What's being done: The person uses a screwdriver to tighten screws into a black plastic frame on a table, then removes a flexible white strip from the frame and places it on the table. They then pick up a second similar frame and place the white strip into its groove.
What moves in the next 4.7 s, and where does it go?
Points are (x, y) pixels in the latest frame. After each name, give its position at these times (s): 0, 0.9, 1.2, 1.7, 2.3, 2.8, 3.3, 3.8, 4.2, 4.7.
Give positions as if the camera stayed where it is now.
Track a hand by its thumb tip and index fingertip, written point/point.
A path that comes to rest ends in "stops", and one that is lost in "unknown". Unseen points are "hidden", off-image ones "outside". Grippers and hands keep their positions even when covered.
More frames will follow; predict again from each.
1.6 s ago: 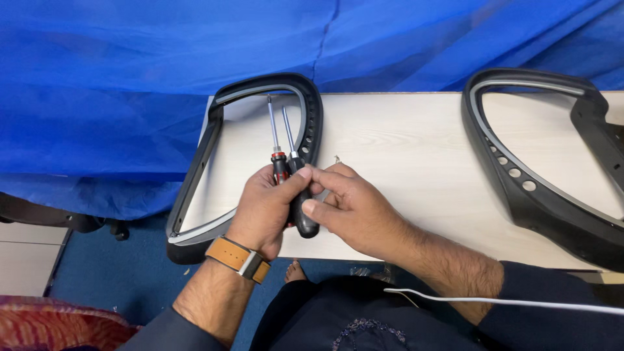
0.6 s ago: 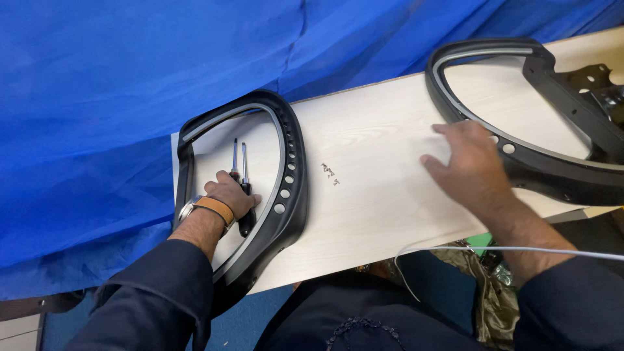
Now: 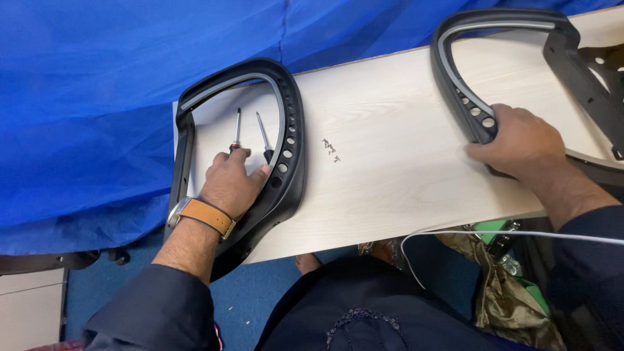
black armrest frame with silver-white strip: (527, 98) (455, 124) (454, 118) (463, 114) (470, 109) (469, 110) (468, 113) (470, 113) (466, 117) (461, 120)
left hand: (267, 170)/(244, 153) (367, 196)/(363, 169) (386, 176)/(383, 152) (398, 114)/(386, 97) (399, 102)/(384, 77) (389, 97)/(380, 70) (392, 97)/(385, 74) (388, 98)/(379, 72) (390, 92)/(379, 66) (381, 83)/(381, 58)
right hand: (471, 153)/(498, 128) (429, 155)/(438, 152) (429, 156)/(435, 150) (429, 153)/(435, 152) (430, 154)/(438, 151) (431, 160)/(439, 149) (606, 166)/(600, 162) (548, 193)/(553, 164) (540, 196)/(545, 170) (540, 199)/(540, 170)

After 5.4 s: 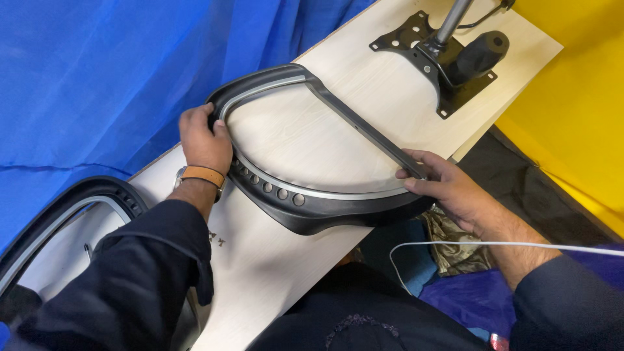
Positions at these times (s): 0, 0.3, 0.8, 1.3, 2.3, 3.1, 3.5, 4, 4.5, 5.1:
black armrest frame with silver-white strip: (307, 151) (302, 150) (300, 151) (303, 149) (316, 147) (322, 144) (321, 145) (321, 145) (317, 140) (319, 144)
left hand: (220, 124)/(209, 105) (227, 130)/(199, 120) (225, 130)/(191, 121) (228, 155)/(220, 141) (266, 179)/(277, 170) (292, 175)/(281, 171) (288, 119)/(283, 75) (280, 114)/(287, 80) (321, 168)/(311, 161) (311, 176)/(303, 176)
right hand: (407, 185)/(401, 155) (403, 183)/(401, 153) (397, 185)/(398, 156) (374, 204)/(373, 190) (341, 183)/(341, 176) (329, 183)/(336, 190) (327, 184)/(338, 190) (327, 185)/(337, 193) (326, 178)/(333, 181) (382, 165)/(389, 168)

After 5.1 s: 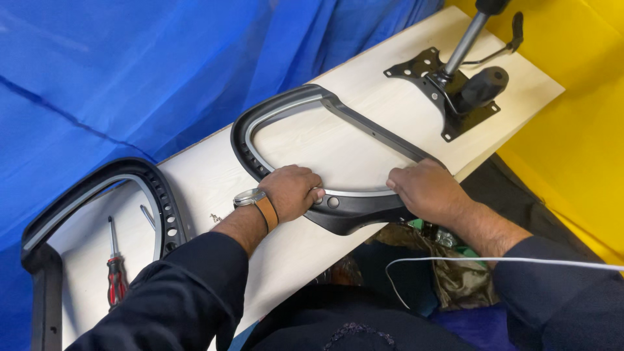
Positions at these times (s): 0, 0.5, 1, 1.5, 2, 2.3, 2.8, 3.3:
black armrest frame with silver-white strip: (333, 161) (340, 189) stops
left hand: (323, 189)/(315, 189) (260, 206)/(220, 150) (196, 306)/(106, 251) outside outside outside outside outside/(200, 346)
right hand: (391, 184)/(397, 188) (336, 180)/(332, 122) (298, 233)/(292, 143) (344, 337)/(344, 226) outside/(391, 289) outside/(422, 282) outside/(425, 277) (434, 338)/(462, 227)

